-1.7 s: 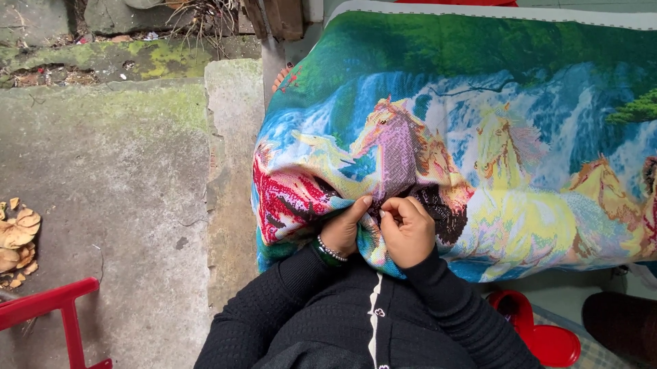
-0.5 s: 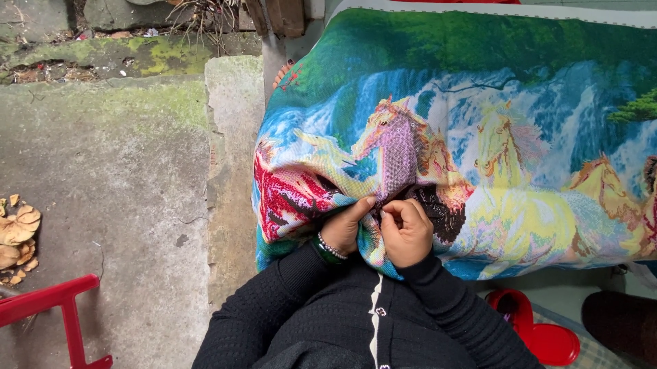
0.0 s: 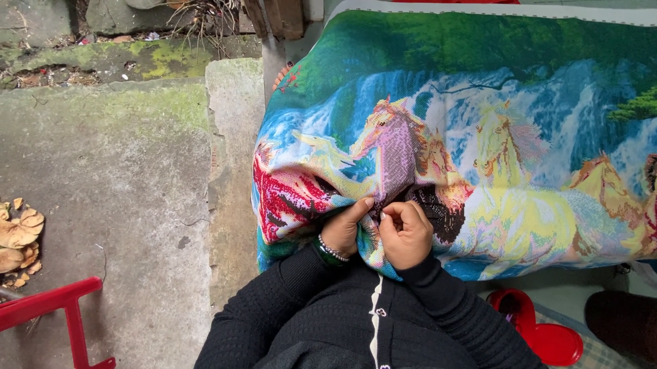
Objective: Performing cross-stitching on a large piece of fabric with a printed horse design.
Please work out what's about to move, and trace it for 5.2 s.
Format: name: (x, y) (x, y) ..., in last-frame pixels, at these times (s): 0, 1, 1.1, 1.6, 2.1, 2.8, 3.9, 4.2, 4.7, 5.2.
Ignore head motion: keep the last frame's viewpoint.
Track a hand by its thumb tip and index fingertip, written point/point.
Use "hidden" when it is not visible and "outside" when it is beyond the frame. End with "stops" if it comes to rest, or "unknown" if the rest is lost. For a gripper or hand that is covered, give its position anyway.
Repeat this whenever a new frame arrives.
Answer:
horse-print cross-stitch fabric: (452, 149) (452, 149) (451, 149) (452, 148) (452, 149) (451, 149) (454, 150) (454, 152) (511, 161) (603, 176)
needle with dark thread: (379, 212) (380, 213) (379, 213) (379, 212) (378, 213) (377, 209) (529, 131) (594, 127) (423, 177) (490, 169)
left hand: (381, 196)/(372, 181) (380, 198)/(375, 187) (380, 198)/(375, 187) (379, 198)/(374, 185) (379, 199)/(374, 185) (380, 199)/(375, 186) (366, 199)/(368, 178) (365, 198)/(365, 177) (420, 200)/(421, 198) outside/(386, 338)
right hand: (388, 213)/(386, 211) (388, 212)/(386, 211) (387, 212)/(385, 212) (388, 213)/(386, 212) (388, 212)/(386, 211) (385, 209)/(389, 208) (635, 112)/(621, 125) outside/(647, 151) (438, 160)/(434, 159) (506, 147)/(509, 151)

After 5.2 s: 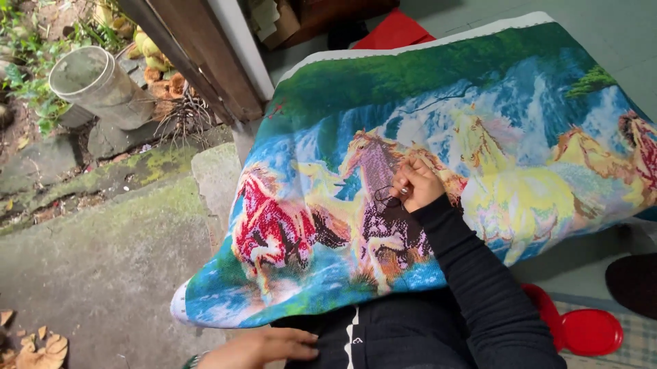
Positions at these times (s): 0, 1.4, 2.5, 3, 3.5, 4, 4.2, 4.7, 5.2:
horse-print cross-stitch fabric: (436, 169) (452, 184) (433, 173) (392, 188) (377, 179) (380, 183) (384, 186) (412, 178) (419, 177)
needle with dark thread: (395, 187) (467, 209) (463, 208) (444, 225) (433, 212) (432, 213) (438, 207) (365, 245) (362, 244)
left hand: outside/(320, 348) (452, 255)/(452, 221) (340, 239)/(336, 207) (276, 304)/(247, 284) (264, 299)/(239, 282) (263, 297)/(241, 281) (266, 308)/(258, 310) (283, 331)/(283, 315) (349, 236)/(357, 233)
right hand: (401, 167)/(403, 169) (478, 197)/(473, 196) (474, 199)/(471, 197) (452, 220)/(451, 218) (442, 207)/(442, 206) (441, 208)/(442, 208) (445, 208)/(445, 207) (374, 243)/(370, 240) (369, 242)/(366, 243)

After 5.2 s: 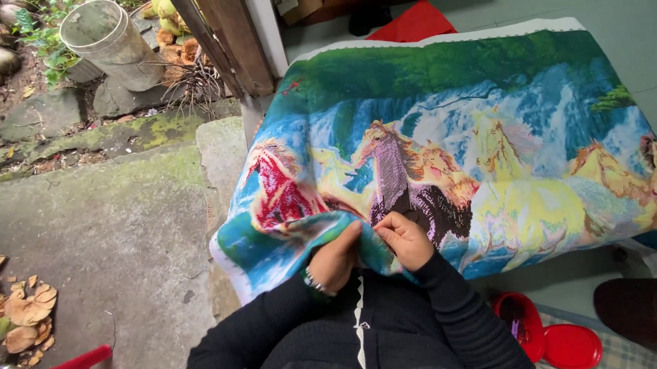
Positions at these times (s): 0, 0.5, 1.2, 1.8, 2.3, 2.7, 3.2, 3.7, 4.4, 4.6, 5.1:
horse-print cross-stitch fabric: (443, 162) (460, 161) (432, 155) (433, 156) (432, 154) (437, 154) (435, 153) stops
needle with dark thread: (373, 228) (374, 255) (509, 284) (390, 213) (375, 216) (378, 214) (377, 215) (378, 217) (368, 212) (380, 202) (489, 146)
left hand: (360, 220)/(368, 216) (394, 201)/(391, 209) (356, 207)/(361, 190) (365, 197)/(367, 192) (366, 200)/(372, 198) (369, 205)/(373, 204) (376, 205)/(374, 205) (374, 207)/(372, 204) (379, 212)/(379, 210) (370, 199)/(371, 200) (364, 210)/(377, 199)
right hand: (379, 227)/(376, 227) (372, 257)/(373, 258) (574, 304)/(553, 300) (400, 220)/(392, 210) (381, 217)/(378, 215) (383, 216)/(381, 215) (383, 214)/(381, 213) (382, 213)/(381, 215) (373, 209)/(372, 212) (413, 182)/(410, 188) (540, 139)/(536, 143)

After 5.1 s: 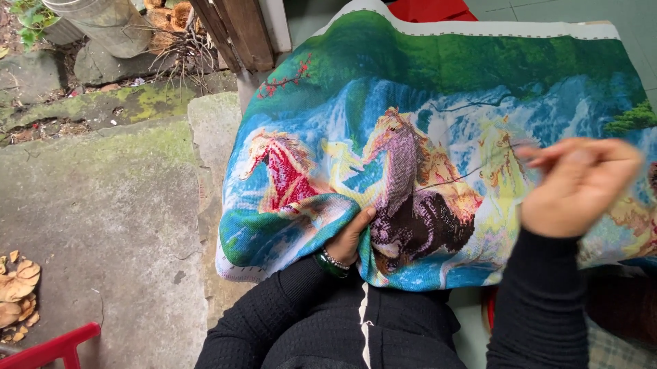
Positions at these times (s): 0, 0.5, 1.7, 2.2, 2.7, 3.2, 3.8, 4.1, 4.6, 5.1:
needle with dark thread: (518, 152) (387, 210) (383, 205) (386, 206) (374, 213) (419, 290) (504, 288) (392, 210) (382, 213) (382, 214)
left hand: (374, 208)/(387, 195) (382, 201)/(379, 202) (383, 201)/(376, 196) (388, 205)/(382, 200) (375, 209)/(383, 204) (373, 209)/(382, 192) (371, 205)/(383, 189) (387, 202)/(383, 204) (379, 203)/(377, 202) (381, 204)/(382, 206)
right hand: (578, 150)/(571, 153) (396, 213)/(390, 209) (387, 202)/(386, 208) (392, 206)/(384, 206) (380, 220)/(373, 214) (453, 308)/(438, 304) (542, 305)/(519, 288) (400, 210)/(395, 206) (388, 215)/(384, 212) (388, 213)/(386, 211)

